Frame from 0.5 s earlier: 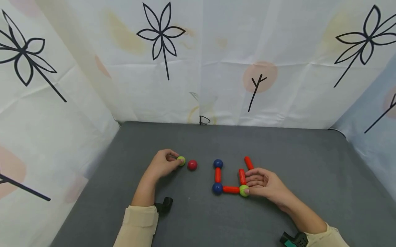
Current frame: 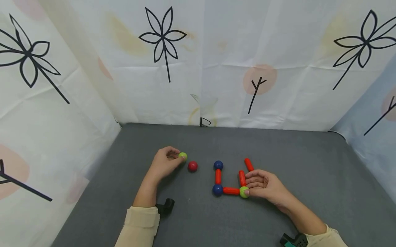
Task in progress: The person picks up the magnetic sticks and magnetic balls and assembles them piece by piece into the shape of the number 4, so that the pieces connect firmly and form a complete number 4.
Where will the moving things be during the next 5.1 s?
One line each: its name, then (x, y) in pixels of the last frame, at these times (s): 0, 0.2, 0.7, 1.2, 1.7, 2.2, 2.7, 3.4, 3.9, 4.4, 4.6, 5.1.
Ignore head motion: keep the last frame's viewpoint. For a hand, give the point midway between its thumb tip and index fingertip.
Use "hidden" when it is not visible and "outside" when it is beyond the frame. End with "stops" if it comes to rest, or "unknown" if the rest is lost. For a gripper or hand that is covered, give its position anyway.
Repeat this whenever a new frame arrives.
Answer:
green magnetic ball: (183, 157) (188, 153) (224, 157) (236, 162) (238, 165) (242, 167) stops
left hand: (181, 156) (187, 154) (224, 157) (237, 162) (238, 164) (240, 167) (241, 164) (241, 166) (241, 166) (227, 168) (220, 170) (221, 176)

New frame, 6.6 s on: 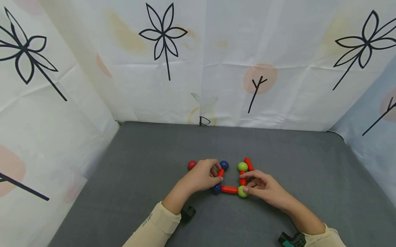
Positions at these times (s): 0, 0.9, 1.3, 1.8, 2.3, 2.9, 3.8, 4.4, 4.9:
red magnetic stick: (249, 165) (249, 165) (249, 165) (249, 165) (248, 164) (250, 167) (253, 196) (248, 203) (247, 204)
right hand: (242, 183) (242, 183) (246, 181) (253, 168) (248, 165) (250, 166) (251, 193) (248, 201) (247, 202)

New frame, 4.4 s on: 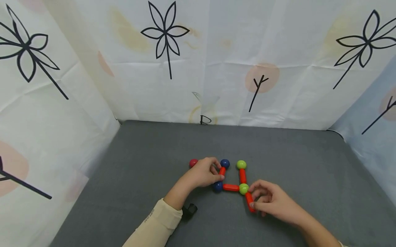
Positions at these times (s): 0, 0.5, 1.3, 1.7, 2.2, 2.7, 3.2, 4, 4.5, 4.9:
left hand: (222, 176) (222, 175) (222, 176) (222, 176) (222, 176) (221, 176) (218, 169) (193, 159) (196, 163) (197, 164)
right hand: (250, 199) (249, 201) (248, 202) (249, 201) (249, 189) (244, 180) (245, 180) (245, 184) (246, 187) (246, 188)

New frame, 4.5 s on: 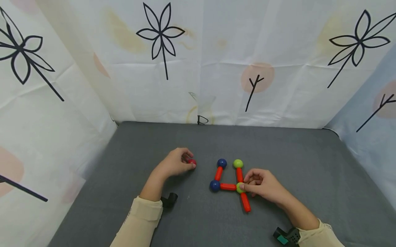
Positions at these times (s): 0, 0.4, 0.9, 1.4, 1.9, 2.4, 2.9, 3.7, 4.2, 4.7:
red magnetic ball: (192, 163) (193, 163) (196, 160) (204, 162) (211, 166) (223, 176) (236, 199) (245, 216) (249, 223) (251, 223)
left hand: (193, 163) (194, 164) (198, 162) (205, 163) (212, 168) (224, 177) (237, 202) (245, 220) (249, 226) (252, 225)

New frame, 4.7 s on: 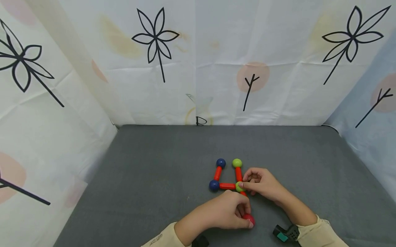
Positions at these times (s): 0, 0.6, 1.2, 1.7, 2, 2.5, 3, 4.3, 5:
red magnetic stick: (244, 196) (244, 196) (246, 205) (244, 204) (243, 204) stops
red magnetic ball: (249, 221) (248, 216) (249, 216) (248, 216) (246, 217) (245, 217) stops
left hand: (249, 223) (249, 217) (252, 216) (250, 218) (249, 218) stops

